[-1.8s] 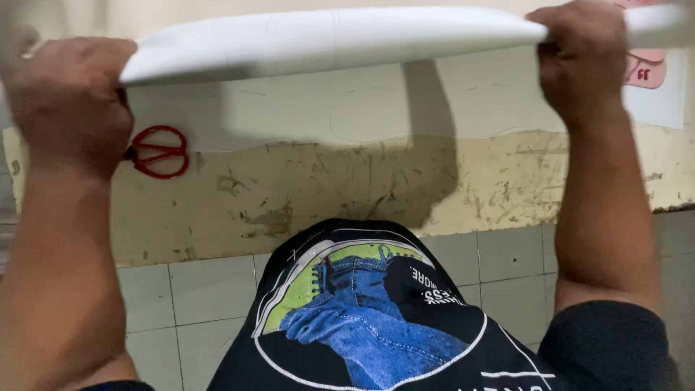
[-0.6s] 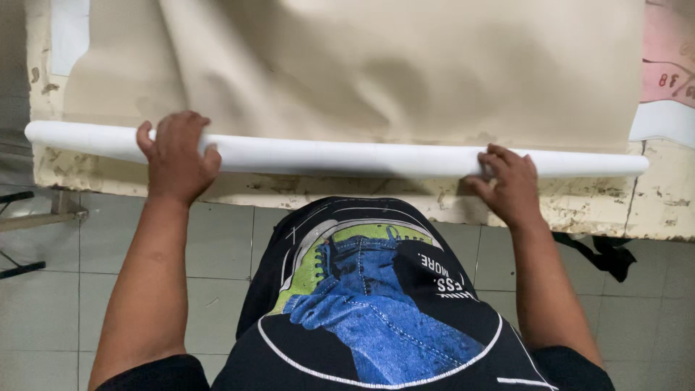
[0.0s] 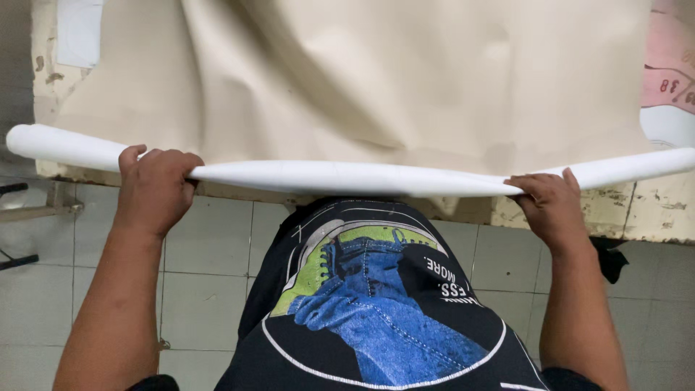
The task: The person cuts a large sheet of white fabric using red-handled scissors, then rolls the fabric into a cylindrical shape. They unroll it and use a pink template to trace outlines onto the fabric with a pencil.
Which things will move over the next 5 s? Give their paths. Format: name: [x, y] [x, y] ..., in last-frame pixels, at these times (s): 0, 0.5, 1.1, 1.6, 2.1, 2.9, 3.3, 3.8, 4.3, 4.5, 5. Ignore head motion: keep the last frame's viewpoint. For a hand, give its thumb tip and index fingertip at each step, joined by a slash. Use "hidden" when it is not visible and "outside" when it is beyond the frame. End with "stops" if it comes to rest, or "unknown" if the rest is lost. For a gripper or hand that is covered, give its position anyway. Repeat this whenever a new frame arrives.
beige fabric with white backing: [353, 157] [352, 153] [322, 164] [322, 147] [319, 130] [380, 138] [404, 101] [418, 124] [413, 130] [418, 109] [417, 134]
left hand: [188, 178]/[199, 176] [140, 137]/[58, 137] [70, 203]/[34, 203] [143, 170]/[101, 152] [121, 155]/[85, 147] [151, 198]/[163, 177] [174, 12]/[166, 3] unknown
right hand: [514, 195]/[509, 187] [475, 190]/[491, 166] [477, 200]/[477, 188] [469, 170]/[476, 160] [468, 135]/[480, 126] [573, 191]/[571, 187] [502, 212]/[527, 176] [503, 223]/[529, 183] [501, 227]/[523, 190] [503, 221]/[521, 183] [496, 196]/[516, 161]

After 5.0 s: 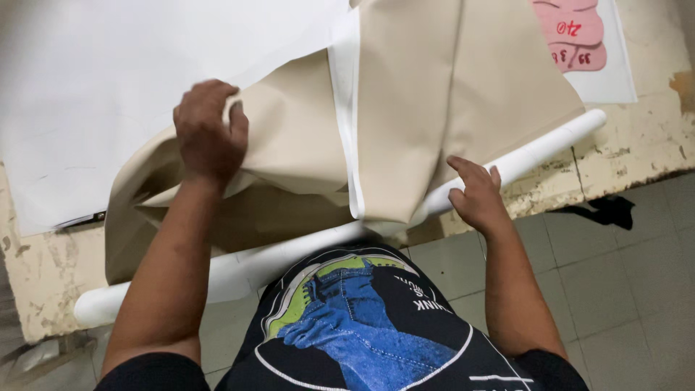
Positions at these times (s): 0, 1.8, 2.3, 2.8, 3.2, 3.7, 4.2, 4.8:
beige fabric with white backing: [353, 174] [328, 167] [318, 172] [296, 176] [317, 219] [321, 216] [307, 197] [321, 175]
left hand: [237, 109]/[234, 93] [156, 190]/[123, 187] [51, 110]/[50, 109] [23, 212]/outside [235, 311]/[223, 275] [204, 280]/[172, 272] [194, 271]/[171, 253] [172, 271]/[184, 258]
right hand: [447, 193]/[449, 159] [563, 132]/[591, 131] [554, 65]/[567, 54] [436, 158]/[421, 114] [459, 203]/[446, 181] [455, 172]/[462, 148] [439, 155]/[443, 128] [465, 124]/[466, 116]

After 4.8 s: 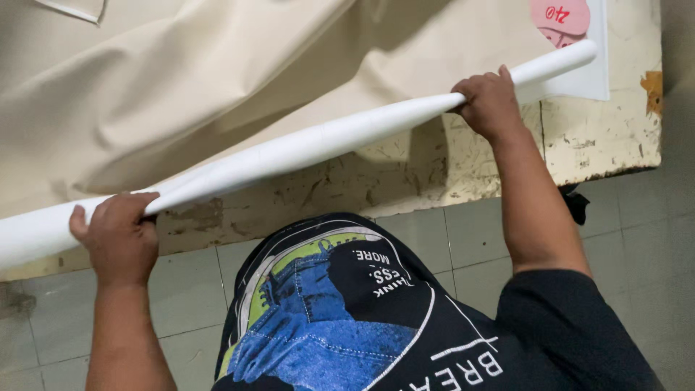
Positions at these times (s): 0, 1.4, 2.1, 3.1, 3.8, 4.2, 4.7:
beige fabric with white backing: [304, 136] [287, 199] [286, 194] [275, 199] [271, 155] [272, 151] [268, 179]
left hand: [142, 217]/[155, 205] [154, 277]/[138, 262] [189, 256]/[177, 223] [168, 273]/[176, 260] [172, 190]/[143, 175] [28, 113]/outside outside
right hand: [449, 102]/[451, 95] [453, 183]/[452, 179] [420, 201]/[416, 167] [422, 201]/[410, 187] [400, 182]/[394, 139] [402, 179]/[400, 131] [414, 208]/[406, 161]

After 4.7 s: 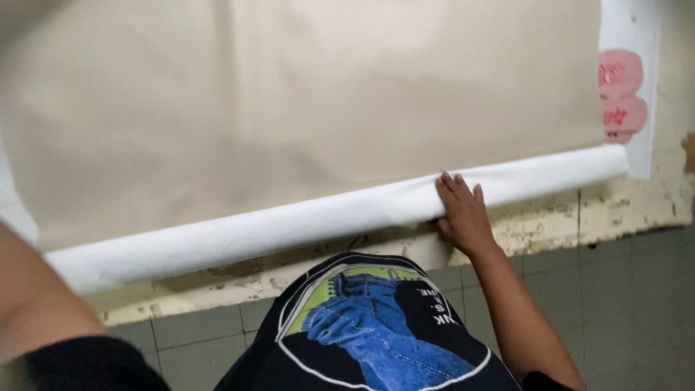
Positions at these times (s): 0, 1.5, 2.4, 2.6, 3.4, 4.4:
beige fabric with white backing: [337, 195] [318, 84] [326, 210] [323, 169] [308, 102] [184, 307]
left hand: [40, 74]/[4, 53] [163, 109]/[178, 109] [187, 251]/[197, 226] [157, 183]/[129, 166] [218, 145]/[211, 144] outside
right hand: [443, 221]/[440, 182] [488, 69]/[477, 60] [481, 214]/[473, 194] [480, 157]/[493, 140] [453, 83]/[461, 75] [514, 104]/[527, 35]

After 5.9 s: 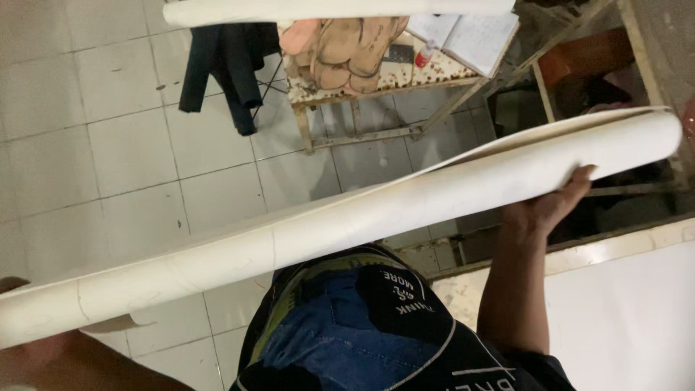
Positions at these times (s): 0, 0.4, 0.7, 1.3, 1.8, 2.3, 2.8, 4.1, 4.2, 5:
beige fabric with white backing: [337, 223] [298, 89] [320, 7] [344, 63] [362, 42] hidden hidden hidden hidden hidden
large white fabric sheet: [624, 320] [624, 320] [624, 320] [624, 320] [624, 320] [624, 320] [624, 320] [624, 320] [624, 320] outside
red-handled scissors: [535, 384] [535, 384] [535, 384] [535, 384] [535, 384] [535, 384] [531, 384] outside stops
left hand: outside [7, 124]/[44, 84] outside [201, 48]/[224, 80] [353, 103]/[351, 112] [423, 266]/[431, 263] [487, 375]/[539, 369] outside outside/[533, 388] outside
right hand: [594, 170]/[575, 138] [516, 53]/[496, 47] outside [444, 139]/[438, 142] [443, 223]/[453, 230] outside outside outside outside outside

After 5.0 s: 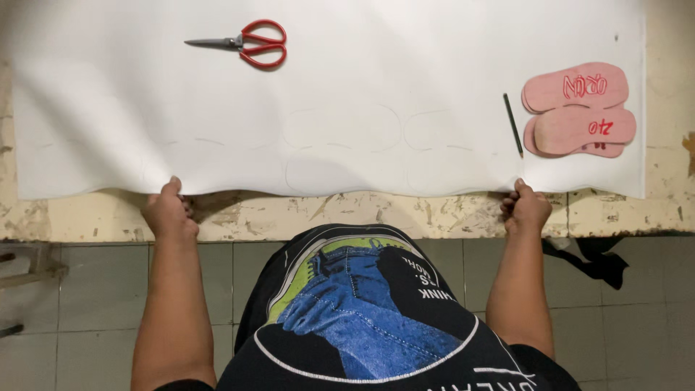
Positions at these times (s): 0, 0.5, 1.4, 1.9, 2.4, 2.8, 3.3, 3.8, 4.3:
large white fabric sheet: [331, 87] [360, 129] [332, 131] stops
red-handled scissors: [241, 43] [241, 43] [241, 43] [241, 43] [241, 43] [241, 43] [241, 43] [238, 54] [281, 11]
dark green pencil: [513, 125] [513, 125] [508, 167] [542, 180] [537, 167] [546, 180] [549, 175] [655, 195] [435, 203]
pink template marked 39/38: [581, 149] [581, 149] [581, 149] [569, 188] [561, 183] [549, 173] [551, 171] [615, 154] [438, 138]
pink template marked 40: [579, 108] [579, 108] [579, 108] [579, 108] [552, 130] [541, 113] stops
left hand: [175, 177]/[176, 185] [186, 245]/[183, 252] [233, 209]/[206, 189] [224, 207]/[198, 185] [221, 209]/[193, 187] [215, 204]/[189, 182] [236, 176]/[212, 158] [270, 88]/[244, 53] [317, 102]/[302, 69]
right hand: [519, 177]/[522, 189] [515, 233]/[517, 243] [506, 169]/[514, 166] [509, 171]/[552, 186] [511, 163]/[560, 168] [511, 173]/[539, 187] [512, 170]/[530, 180] [616, 171]/[622, 174] [417, 177]/[420, 182]

